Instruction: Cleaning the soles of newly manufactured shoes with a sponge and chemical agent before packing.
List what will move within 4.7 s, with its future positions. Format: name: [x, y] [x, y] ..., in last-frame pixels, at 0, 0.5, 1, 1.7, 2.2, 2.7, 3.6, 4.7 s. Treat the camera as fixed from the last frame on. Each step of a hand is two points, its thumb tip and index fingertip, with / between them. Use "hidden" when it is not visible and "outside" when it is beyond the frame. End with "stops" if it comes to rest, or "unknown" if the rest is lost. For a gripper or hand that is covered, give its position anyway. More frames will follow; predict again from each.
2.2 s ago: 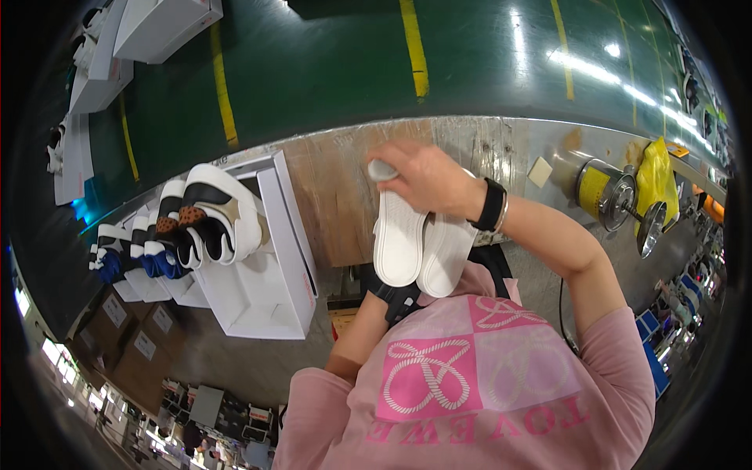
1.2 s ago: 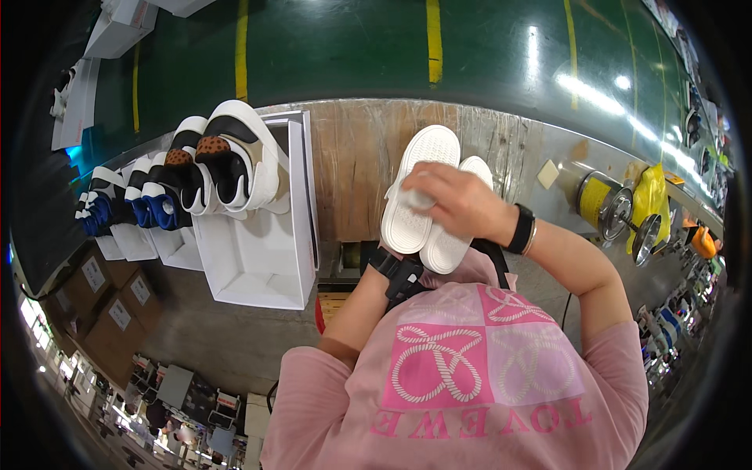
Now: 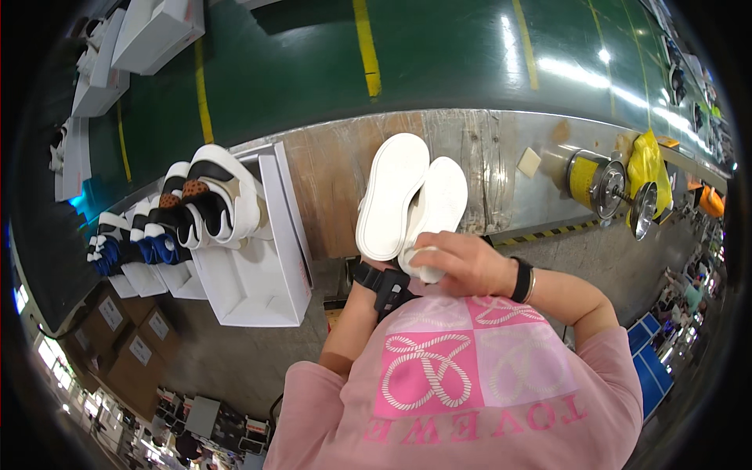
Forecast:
small white cleaning sponge: [423, 264] [460, 211] [453, 151] [450, 105] [418, 125] [419, 124] [420, 121] [419, 128]
pair of white sneakers: [411, 202] [400, 212] [396, 213] [363, 142] hidden hidden hidden hidden
left hand: [379, 209]/[390, 193] [382, 215]/[395, 204] [383, 218]/[400, 210] [320, 177]/[337, 148] unknown
right hand: [436, 261]/[423, 245] [455, 215]/[461, 193] [446, 161]/[455, 140] [445, 105]/[445, 93] [420, 120]/[411, 117] [422, 118]/[413, 115] [422, 117]/[412, 114] [421, 124]/[412, 119]

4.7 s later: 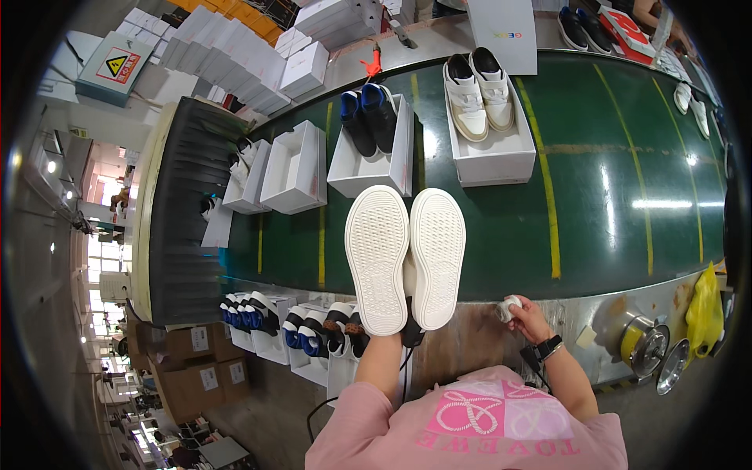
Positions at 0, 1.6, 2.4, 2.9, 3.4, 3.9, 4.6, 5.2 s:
small white cleaning sponge: [509, 308] [512, 314] [525, 324] [514, 328] [506, 322] [497, 314] [494, 301] [651, 353]
pair of black sneakers with blue lining: [369, 120] [369, 120] [369, 120] [373, 115] [498, 119] [594, 133] [577, 116] [488, 329]
open white shoebox: [372, 155] [372, 155] [358, 160] [381, 158] [500, 171] [595, 175] stops
pair of white and beige sneakers: [478, 94] [478, 94] [478, 94] [449, 106] [554, 101] [603, 103] stops
open white shoebox: [490, 139] [490, 139] [490, 139] [458, 150] [569, 152] [628, 145] stops
right hand: [510, 306]/[506, 299] [515, 312]/[512, 305] [526, 319]/[525, 315] [515, 329]/[514, 319] [505, 324]/[502, 313] [496, 313]/[492, 303] [494, 300]/[487, 291] [642, 353]/[659, 353]

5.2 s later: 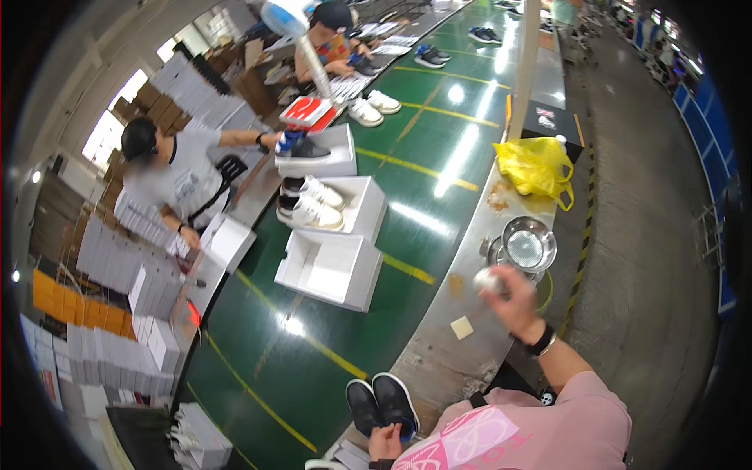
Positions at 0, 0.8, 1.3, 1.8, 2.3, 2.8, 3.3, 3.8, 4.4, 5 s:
small white cleaning sponge: [489, 281] [538, 238] [532, 232] [399, 402] [393, 372] [398, 367] [433, 418] [409, 390] [410, 437] [402, 404]
pair of black sneakers with blue lining: [382, 408] [376, 409] [372, 414] [379, 418] [384, 416] [390, 417] [399, 413] [412, 401] [414, 411] [421, 413]
left hand: [390, 427]/[387, 421] [381, 423]/[383, 421] [374, 417]/[392, 394] [379, 422]/[396, 402] [382, 424]/[397, 405] [389, 424]/[405, 405] [398, 422]/[414, 403] [407, 414]/[422, 394] [412, 428]/[420, 406] [421, 434]/[427, 414]
right hand: [484, 291]/[494, 270] [535, 244]/[537, 225] [524, 238]/[526, 219] [402, 409]/[392, 399] [394, 380]/[387, 369] [398, 377]/[392, 364] [438, 423]/[423, 415] [413, 400]/[404, 389] [414, 438]/[395, 437] [408, 408]/[393, 403]

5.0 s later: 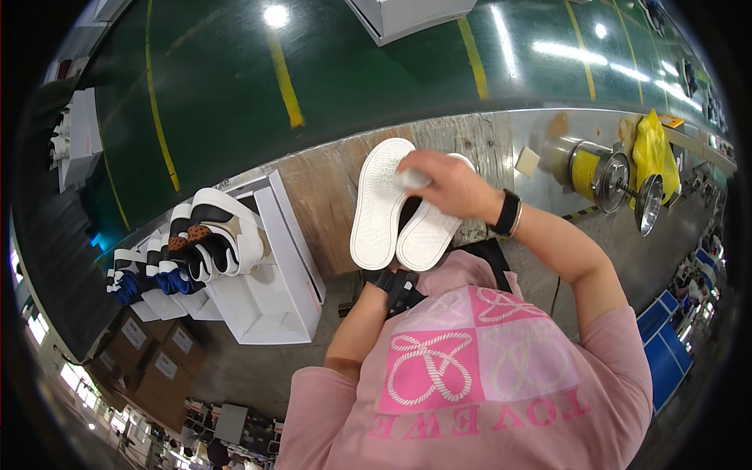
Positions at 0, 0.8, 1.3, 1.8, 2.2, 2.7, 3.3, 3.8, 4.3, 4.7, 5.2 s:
small white cleaning sponge: [412, 179] [357, 250] [419, 195] [408, 201] [385, 146] [389, 134] [425, 201] [377, 275] [434, 170] [460, 151] [453, 143]
pair of black sneakers with blue lining: [408, 206] [422, 199] [416, 204] [415, 204] [421, 209] [423, 211] [424, 206] [421, 205] [410, 205] [408, 207] [400, 213]
left hand: [372, 227]/[391, 204] [384, 203]/[393, 180] [386, 212]/[392, 190] [390, 209]/[392, 189] [394, 213]/[393, 193] [398, 216]/[395, 197] [401, 220]/[398, 202] [392, 226]/[392, 208] [392, 214]/[391, 197] [384, 223]/[387, 205] [394, 225]/[400, 206]
right hand: [412, 190]/[402, 168] [366, 258]/[346, 239] [424, 210]/[404, 199] [416, 210]/[396, 199] [389, 164]/[373, 147] [388, 145]/[380, 124] [421, 215]/[414, 190] [395, 276]/[368, 271] [430, 186]/[425, 159] [451, 171]/[451, 151] [440, 157]/[443, 134]

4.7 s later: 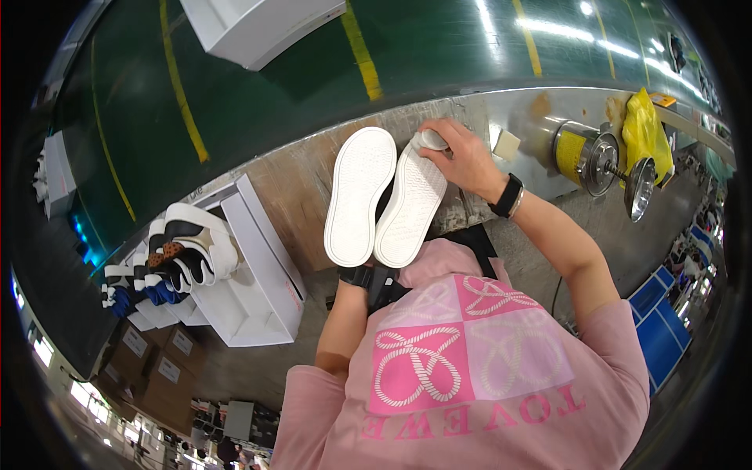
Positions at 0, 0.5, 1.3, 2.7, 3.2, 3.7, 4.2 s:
small white cleaning sponge: [431, 140] [424, 131] [412, 258] [462, 161] [430, 181] [418, 175] [404, 142]
pair of black sneakers with blue lining: [385, 197] [374, 206] [368, 189] hidden hidden hidden hidden
left hand: [361, 215]/[364, 197] [370, 218]/[376, 198] [346, 202]/[378, 191] unknown
right hand: [423, 161]/[422, 140] [411, 147]/[413, 122] [413, 268]/[408, 251] [454, 164]/[462, 148] [420, 184]/[430, 164] [410, 182]/[417, 161] [398, 155]/[399, 133]

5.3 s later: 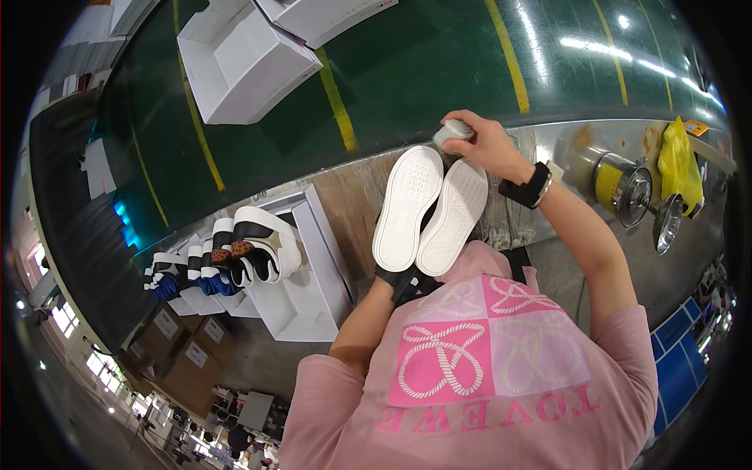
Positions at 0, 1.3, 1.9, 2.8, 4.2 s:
small white cleaning sponge: [452, 134] [453, 184] [471, 164] [466, 161] [445, 148]
pair of black sneakers with blue lining: hidden [434, 195] [186, 83] [166, 60] hidden
right hand: [448, 147]/[444, 123] [439, 205]/[432, 186] [466, 174]/[472, 153] [459, 169]/[463, 150] [435, 153]/[442, 135]

